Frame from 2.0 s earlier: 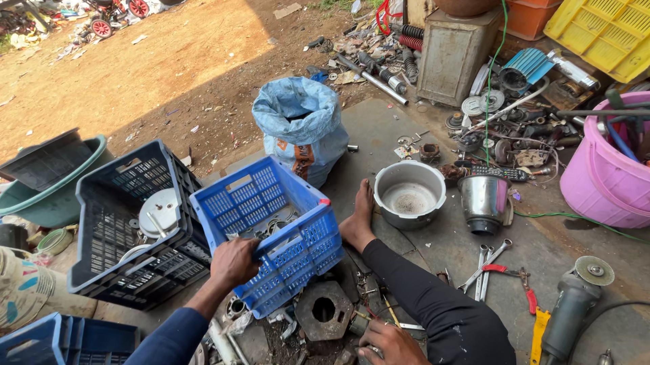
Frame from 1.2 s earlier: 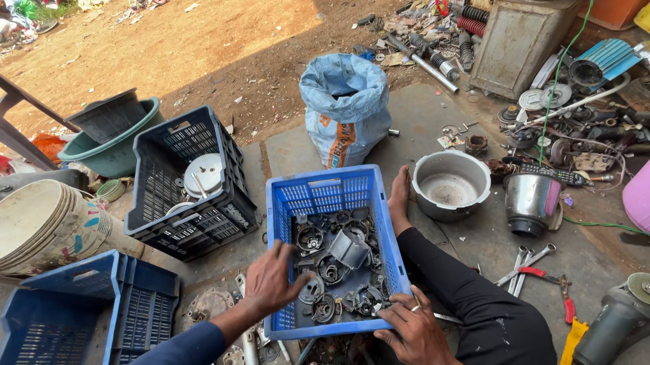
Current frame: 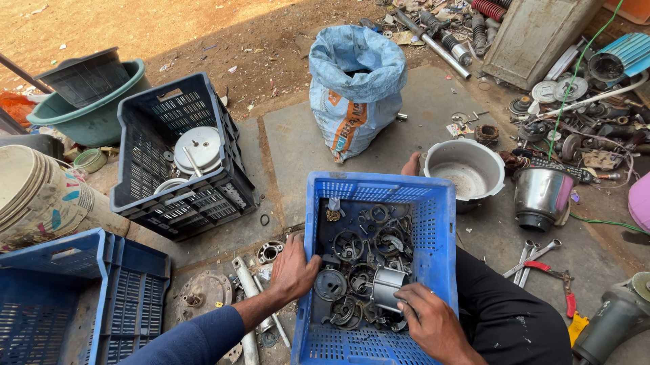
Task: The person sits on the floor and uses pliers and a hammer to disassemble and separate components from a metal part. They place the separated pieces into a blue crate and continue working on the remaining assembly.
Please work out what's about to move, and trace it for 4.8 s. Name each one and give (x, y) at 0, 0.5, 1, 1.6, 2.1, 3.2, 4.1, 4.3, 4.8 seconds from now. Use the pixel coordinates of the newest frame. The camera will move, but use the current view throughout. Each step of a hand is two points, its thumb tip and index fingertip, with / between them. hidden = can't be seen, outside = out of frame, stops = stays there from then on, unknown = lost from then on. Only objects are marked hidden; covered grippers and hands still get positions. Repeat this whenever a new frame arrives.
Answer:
left hand: (316, 258)/(305, 246) (315, 259)/(303, 249) (318, 262)/(308, 238) (318, 260)/(307, 234) (322, 257)/(310, 233) (318, 258)/(307, 234) (316, 256)/(305, 237) (314, 255)/(304, 243) (308, 299)/(304, 295)
right hand: (402, 304)/(396, 293) (401, 246)/(394, 239) (341, 256)/(336, 230) (369, 222)/(364, 217) (391, 220)/(380, 212) (353, 242)/(342, 228) (342, 264)/(336, 260) (344, 246)/(347, 243) (489, 324)/(476, 320)

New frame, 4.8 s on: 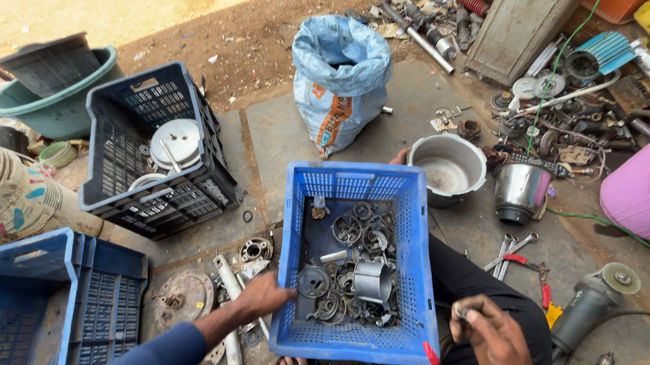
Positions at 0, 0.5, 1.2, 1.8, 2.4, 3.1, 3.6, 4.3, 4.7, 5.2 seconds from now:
bright blue plastic crate with red tag: (355, 262) (354, 262) (349, 260) (339, 257) (301, 244) (258, 156) (256, 141) (256, 146) stops
small metal part with pin: (462, 312) (430, 320) (431, 304) (425, 292) (426, 301) hidden hidden (404, 264) (387, 251) (355, 227)
left hand: (295, 294)/(290, 290) (284, 332)/(256, 310) (352, 318)/(357, 319) (344, 314)/(342, 307) (303, 278)/(304, 286) (272, 180)/(272, 187) (264, 159)/(273, 170) (301, 223)/(306, 222) (310, 290)/(330, 273) (345, 243)/(344, 219)
right hand: (472, 311)/(459, 308) (440, 319)/(433, 311) (440, 305)/(432, 297) (437, 293)/(431, 285) (386, 203)/(404, 177) (371, 175)/(398, 145) (374, 172)/(397, 138) (395, 233)/(392, 216) (499, 172)/(480, 159) (376, 227)/(369, 211)

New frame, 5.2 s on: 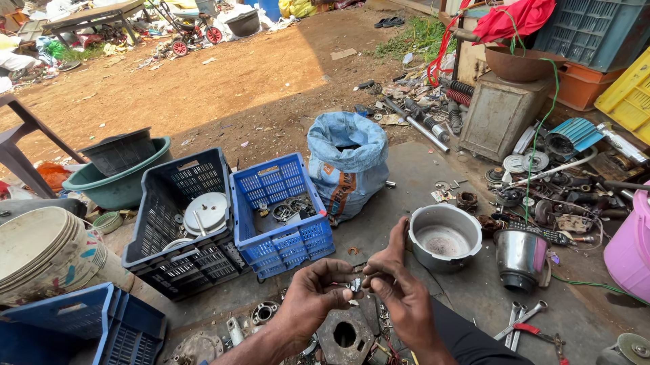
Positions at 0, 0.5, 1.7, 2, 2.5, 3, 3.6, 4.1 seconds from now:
pliers with red and pink handles: hidden hidden hidden outside (413, 353) (413, 344) (415, 344) (417, 334)
small metal part with pin: (359, 283) (379, 290) (364, 311) (367, 305) (371, 299) (386, 303) stops
left hand: (350, 296)/(350, 275) (377, 304)/(381, 285) (358, 307)/(356, 306) (363, 305)/(360, 301) (367, 297)/(369, 294) (385, 314)/(388, 302) (384, 316)/(382, 295) (391, 312)/(376, 319)
right hand: (377, 284)/(371, 269) (390, 292)/(388, 285) (379, 255)/(406, 227) (378, 256)/(406, 228) outside/(405, 357) outside/(420, 344) outside/(418, 320) (419, 346)/(429, 337)

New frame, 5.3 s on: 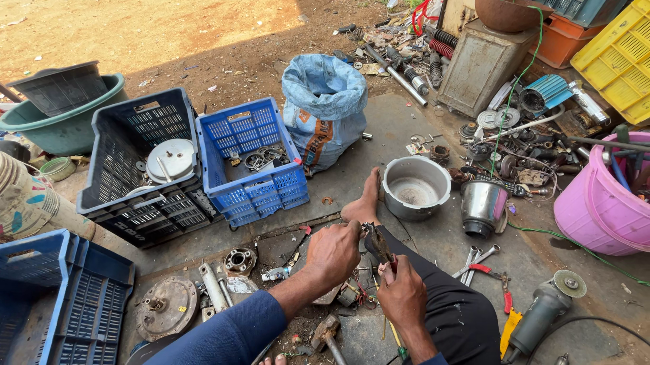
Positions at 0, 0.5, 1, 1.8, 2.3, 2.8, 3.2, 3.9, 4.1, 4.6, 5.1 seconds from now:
pliers with red and pink handles: (382, 255) (377, 257) (373, 248) (383, 282) (381, 281) (381, 284) (373, 280) (372, 287) stops
small metal part with pin: (366, 228) (360, 226) (355, 217) (352, 233) (352, 235) (357, 240) stops
left hand: (356, 240)/(351, 238) (344, 238)/(340, 232) (342, 233)/(341, 230) (338, 235)/(349, 225) (337, 237)/(347, 230) (350, 242)/(343, 244) (355, 239)/(344, 249) (357, 240)/(344, 246) (361, 240)/(348, 252) (358, 241)/(357, 241) (358, 240)/(347, 252)
right hand: (382, 270)/(393, 266) (377, 269)/(387, 267) (367, 265)/(383, 258) (379, 296)/(370, 289) (381, 294)/(363, 275) (370, 296)/(364, 293) (364, 297)/(358, 293) (367, 305)/(356, 303) (368, 302)/(359, 300) (375, 309)/(365, 307) (368, 306)/(359, 300)

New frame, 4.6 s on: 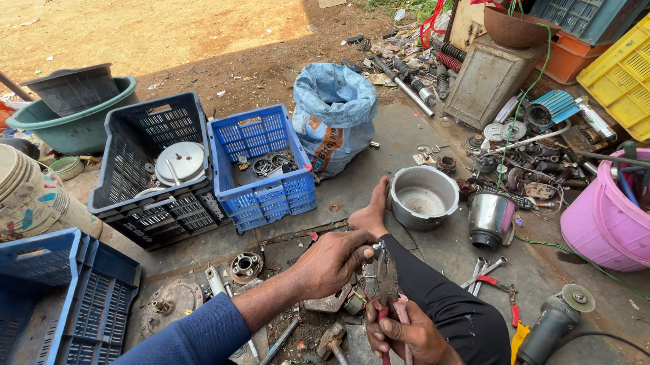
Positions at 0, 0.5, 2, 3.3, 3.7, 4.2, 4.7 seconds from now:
pliers with red and pink handles: (387, 300) (383, 299) (401, 286) (393, 322) (388, 324) (408, 328) (425, 331)
small metal part with pin: (377, 246) (371, 246) (360, 266) (357, 254) (352, 271) (350, 289) (306, 262)
left hand: (372, 251)/(370, 251) (372, 250)/(359, 261) (368, 268)/(340, 268) (352, 244)/(364, 261) (349, 265)/(357, 277) (345, 281)/(350, 297) (308, 270)/(303, 290)
right hand: (386, 320)/(376, 318) (379, 317)/(369, 311) (416, 295)/(410, 270) (392, 344)/(381, 337) (391, 350)/(393, 342) (409, 352)/(407, 340) (359, 209)/(393, 180)

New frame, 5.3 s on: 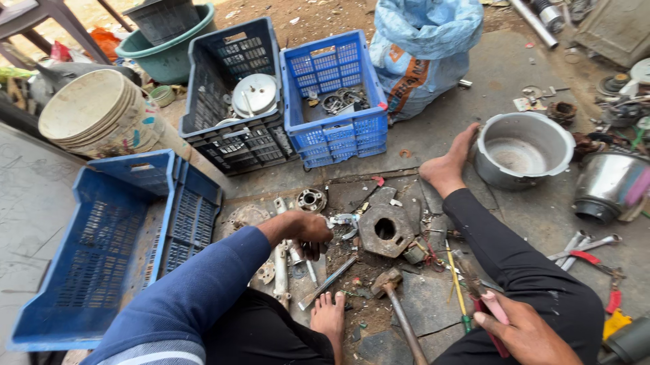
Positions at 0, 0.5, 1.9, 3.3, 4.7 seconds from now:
pliers with red and pink handles: (482, 299) (488, 311) (455, 284) (528, 260) (510, 259)
flat grey metal bracket: (344, 220) (344, 220) (344, 220) (344, 220) (374, 208)
left hand: (328, 238)/(322, 253) (378, 11)/(380, 12) (322, 147)/(320, 134) (326, 246)/(323, 236) (356, 219)/(361, 214)
right hand: (428, 156)/(471, 127) (431, 155)/(471, 127) (430, 158)/(473, 130) (522, 260)/(511, 242) (504, 258)/(495, 244)

